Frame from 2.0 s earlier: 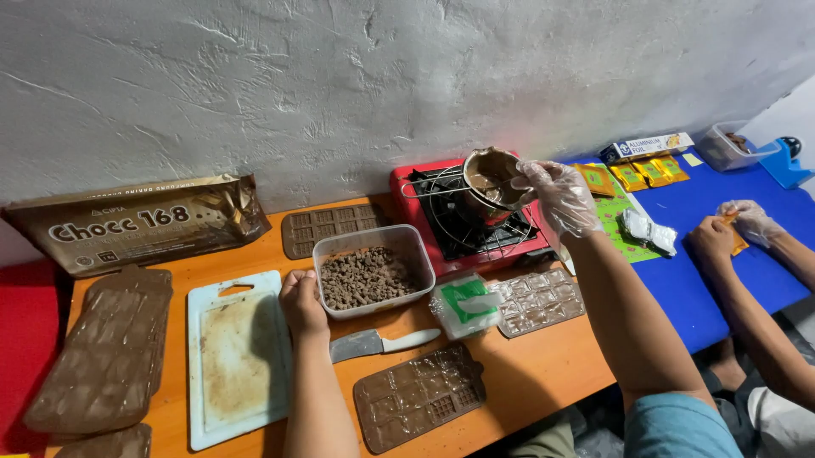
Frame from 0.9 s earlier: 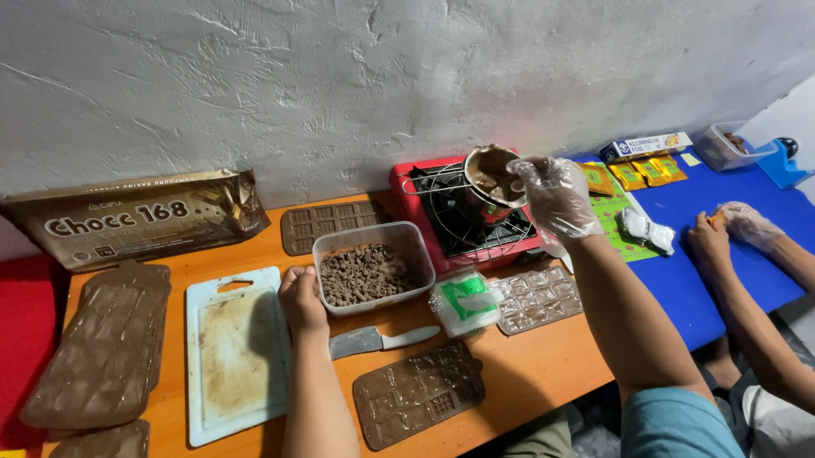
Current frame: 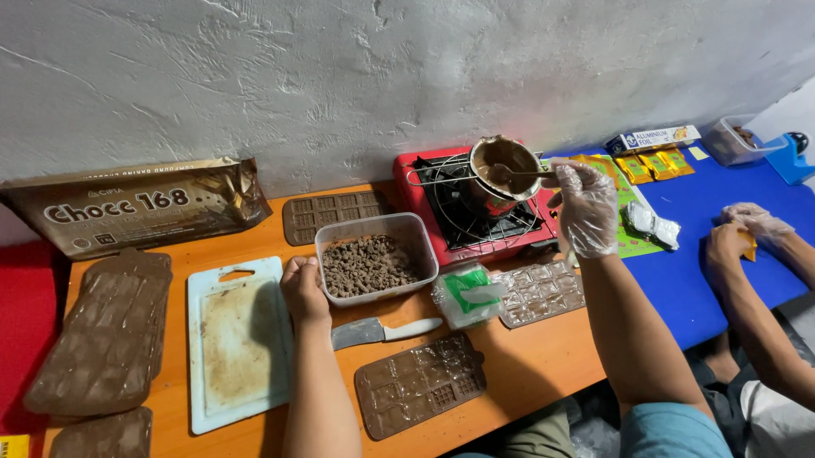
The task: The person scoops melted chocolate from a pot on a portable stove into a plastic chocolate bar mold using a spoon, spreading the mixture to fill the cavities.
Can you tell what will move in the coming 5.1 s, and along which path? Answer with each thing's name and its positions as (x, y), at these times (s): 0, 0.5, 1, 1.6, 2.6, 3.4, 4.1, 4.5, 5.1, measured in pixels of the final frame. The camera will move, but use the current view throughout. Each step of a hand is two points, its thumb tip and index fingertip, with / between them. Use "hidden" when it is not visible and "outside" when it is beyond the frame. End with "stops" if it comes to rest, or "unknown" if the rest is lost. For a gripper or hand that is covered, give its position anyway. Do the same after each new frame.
metal spoon: (525, 174) (517, 180) (517, 186) (509, 181) stops
right hand: (560, 166)/(548, 164) (539, 167)/(536, 170) (537, 169)/(534, 170) (523, 172)/(516, 169) (535, 169)/(530, 170) (528, 173)/(523, 173) (533, 180)/(531, 177) (534, 181)/(533, 178) (523, 180)/(518, 178)

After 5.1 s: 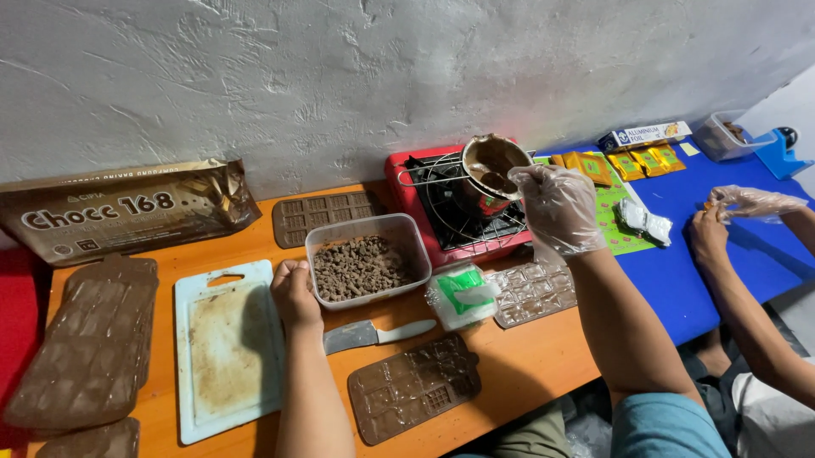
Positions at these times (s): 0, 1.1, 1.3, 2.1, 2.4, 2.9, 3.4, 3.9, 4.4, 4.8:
metal spoon: (500, 176) (499, 183) (497, 179) (498, 175) (503, 178) (535, 153) (543, 137) (521, 163) (505, 189) (501, 188)
right hand: (517, 175)/(512, 173) (508, 180)/(502, 173) (516, 188)/(512, 183) (519, 178)/(517, 175) (524, 165)/(510, 171) (571, 151)/(558, 149) (567, 159)/(559, 151) (540, 183)/(535, 174) (524, 205)/(519, 191) (517, 207)/(515, 195)

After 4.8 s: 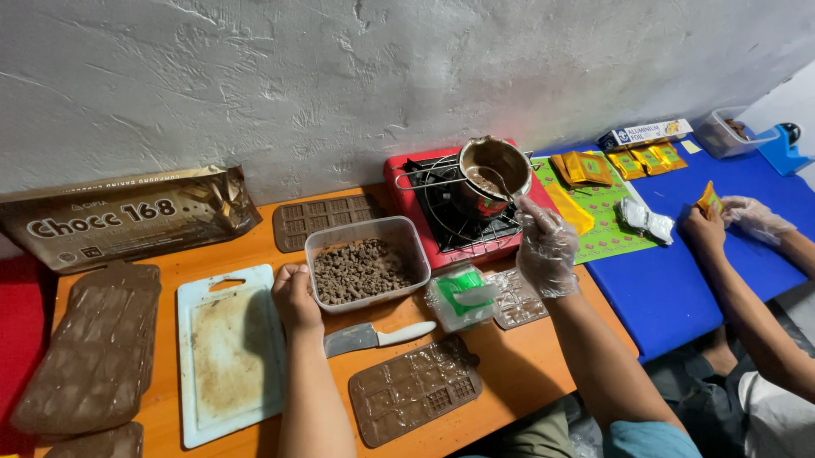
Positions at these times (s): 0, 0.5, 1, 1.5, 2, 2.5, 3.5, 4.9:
left hand: (305, 268)/(306, 280) (304, 269)/(306, 281) (304, 269)/(304, 282) (302, 268)/(302, 283) (304, 272)/(305, 283) (305, 274)/(303, 286) (317, 271)/(318, 282) (314, 284)/(310, 294)
right hand: (517, 210)/(514, 198) (530, 209)/(531, 191) (528, 207)/(535, 189) (527, 208)/(533, 190) (543, 321)/(536, 326) (517, 356)/(530, 366) (523, 344)/(542, 357) (543, 294)/(553, 291)

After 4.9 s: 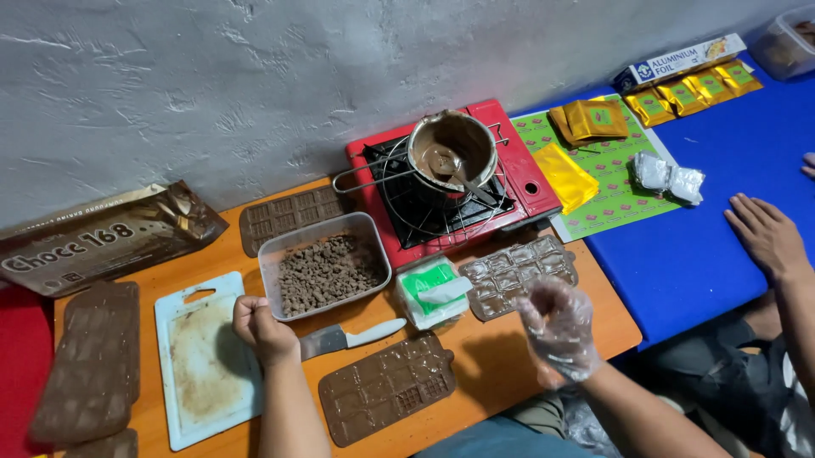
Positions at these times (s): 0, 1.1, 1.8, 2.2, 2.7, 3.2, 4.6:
metal spoon: (466, 182) (462, 167) (468, 183) (470, 181) (460, 182) (467, 186) (475, 145)
left hand: (266, 302)/(263, 313) (262, 309)/(257, 322) (265, 311)/(259, 324) (266, 312)/(259, 326) (266, 312)/(260, 325) (263, 317)/(264, 328) (392, 165)/(373, 162)
right hand: (510, 303)/(523, 298) (481, 169)/(467, 169) (478, 157)/(464, 161) (486, 162)/(478, 171) (489, 165)/(474, 173) (513, 167)/(492, 179) (527, 138)/(509, 129)

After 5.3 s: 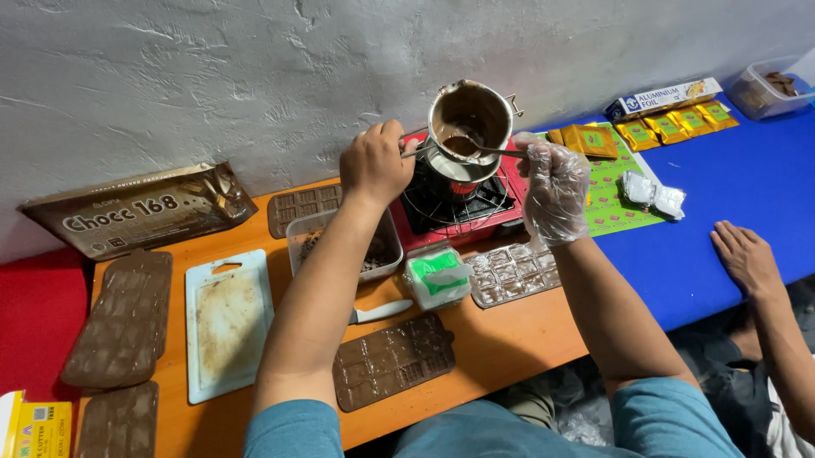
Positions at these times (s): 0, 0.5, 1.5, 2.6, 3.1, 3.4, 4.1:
metal spoon: (488, 150) (494, 140) (528, 149) (519, 329) (507, 321) (503, 330) (522, 335)
small steel melting pot with wire handle: (470, 122) (469, 123) (468, 137) (501, 321) (497, 328) (499, 331) (505, 333)
left hand: (417, 144)/(396, 148) (415, 146)/(396, 150) (408, 170)/(394, 178) (449, 339)/(434, 342) (446, 345)/(432, 347) (449, 352)/(434, 347) (455, 373)/(444, 347)
right hand: (538, 143)/(516, 137) (541, 140)/(520, 138) (605, 155)/(576, 155) (541, 346)/(534, 341) (522, 335)/(519, 342) (516, 332)/(514, 341) (555, 336)/(547, 336)

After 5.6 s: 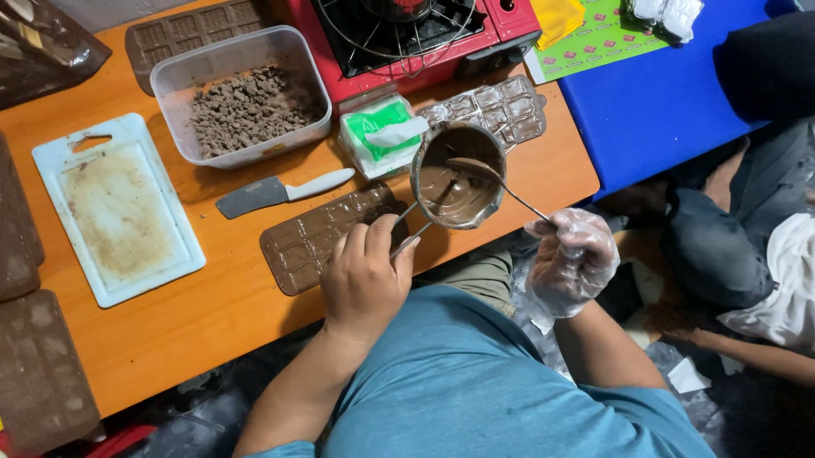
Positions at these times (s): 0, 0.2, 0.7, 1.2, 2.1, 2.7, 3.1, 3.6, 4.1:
metal spoon: (506, 188) (509, 193) (485, 203) (489, 203) (474, 198) (477, 175) (485, 186) (473, 197) (479, 198)
right hand: (576, 241)/(566, 242) (578, 262)/(566, 258) (516, 235)/(521, 248) (538, 234)/(530, 235) (528, 196)/(524, 206) (525, 190)/(513, 205) (542, 191)/(523, 208) (530, 191)/(528, 202) (537, 215)/(530, 222)

